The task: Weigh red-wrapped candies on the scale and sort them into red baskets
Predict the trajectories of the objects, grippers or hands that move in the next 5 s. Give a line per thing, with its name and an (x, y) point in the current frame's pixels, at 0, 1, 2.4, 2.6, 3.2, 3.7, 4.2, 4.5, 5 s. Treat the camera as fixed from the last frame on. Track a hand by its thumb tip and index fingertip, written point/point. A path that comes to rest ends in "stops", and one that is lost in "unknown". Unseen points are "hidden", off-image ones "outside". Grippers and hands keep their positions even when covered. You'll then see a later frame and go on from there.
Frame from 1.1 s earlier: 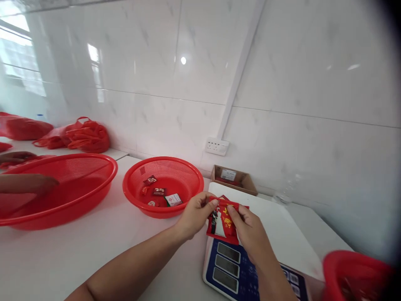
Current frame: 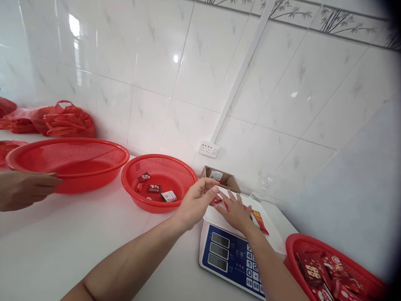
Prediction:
red packet with black character: hidden hidden hidden outside outside (326, 244) (216, 194) (214, 192) (215, 195)
dark red candy bar with checkered ends: hidden hidden hidden hidden hidden hidden (214, 206) (206, 202) (204, 198)
left hand: (220, 187)/(219, 186) (220, 186)/(220, 185) (233, 199)/(231, 200) (233, 198)/(230, 200) (234, 200)/(233, 205) (245, 219)/(244, 215) (219, 189)/(218, 188) (213, 184)/(212, 186) (212, 183)/(209, 190)
right hand: (215, 203)/(219, 193) (323, 300)/(309, 280) outside outside/(336, 292) (366, 300)/(373, 300) (323, 244)/(320, 239) (224, 193)/(216, 193) (220, 195)/(217, 200) (216, 203)/(218, 212)

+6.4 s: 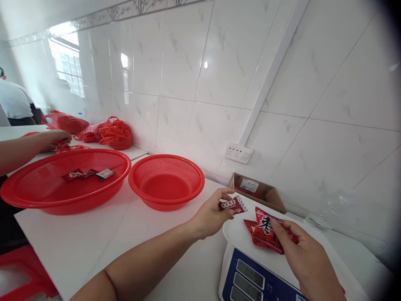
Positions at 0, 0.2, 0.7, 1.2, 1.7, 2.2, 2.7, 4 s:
red packet with black character: (267, 226) (250, 235) (272, 231) (268, 233) (268, 244) stops
dark red candy bar with checkered ends: (232, 205) (231, 203) (232, 204) (235, 208) (240, 214) (253, 220) (252, 216) (241, 211)
left hand: (233, 212)/(235, 194) (234, 213)/(234, 194) (237, 215)/(235, 195) (244, 217)/(239, 199) (246, 226)/(240, 202) (251, 217)/(246, 210) (245, 217)/(247, 210) (249, 214)/(249, 211)
right hand: (271, 218)/(268, 223) (250, 222)/(254, 236) (273, 222)/(275, 234) (269, 223)/(268, 233) (269, 220)/(264, 220) (257, 219)/(259, 236) (260, 217)/(251, 213) (248, 221)/(247, 230)

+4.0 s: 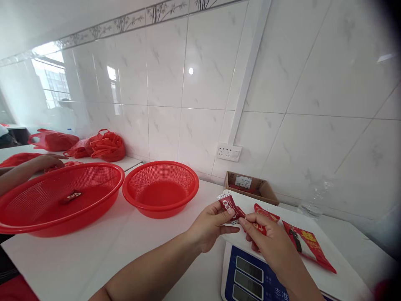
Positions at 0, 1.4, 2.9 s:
dark red candy bar with checkered ends: (231, 208) (239, 211) (279, 245)
left hand: (237, 210)/(240, 208) (231, 202)/(231, 219) (233, 206)/(233, 212)

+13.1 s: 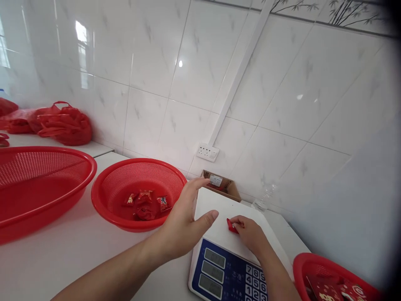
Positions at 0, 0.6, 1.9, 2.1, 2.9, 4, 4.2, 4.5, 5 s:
small red candy with white mark: (231, 225) (228, 221) stops
slim red candy: hidden hidden hidden hidden outside (232, 227) stops
left hand: (213, 211)/(209, 181) (210, 211)/(205, 178) (216, 216)/(214, 190) (220, 220)/(216, 193) (225, 226)/(220, 199) (220, 224)/(218, 194) (224, 229)/(222, 199) (227, 233)/(224, 202) (228, 238)/(227, 207)
right hand: (235, 222)/(228, 223) (229, 219)/(229, 218) (283, 261)/(273, 238) outside/(341, 300) outside (317, 281)/(304, 266) outside outside unknown

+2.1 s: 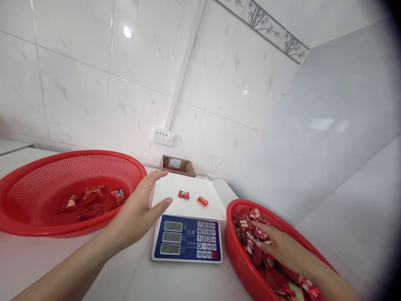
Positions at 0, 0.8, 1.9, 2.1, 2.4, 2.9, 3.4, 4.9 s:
slim red candy: hidden (266, 238) (188, 200) stops
pink-red and white packet: hidden hidden hidden hidden hidden hidden (274, 245) (170, 197)
left hand: (169, 195)/(166, 173) (173, 198)/(170, 177) (167, 198)/(166, 173) (171, 201)/(170, 176) (174, 203)/(172, 179) (174, 207)/(174, 182) (173, 206)/(174, 182) (169, 193)/(171, 198)
right hand: (258, 241)/(249, 222) (276, 241)/(267, 237) (239, 216)/(233, 210) (244, 252)/(230, 233) (245, 261)/(229, 238) unknown

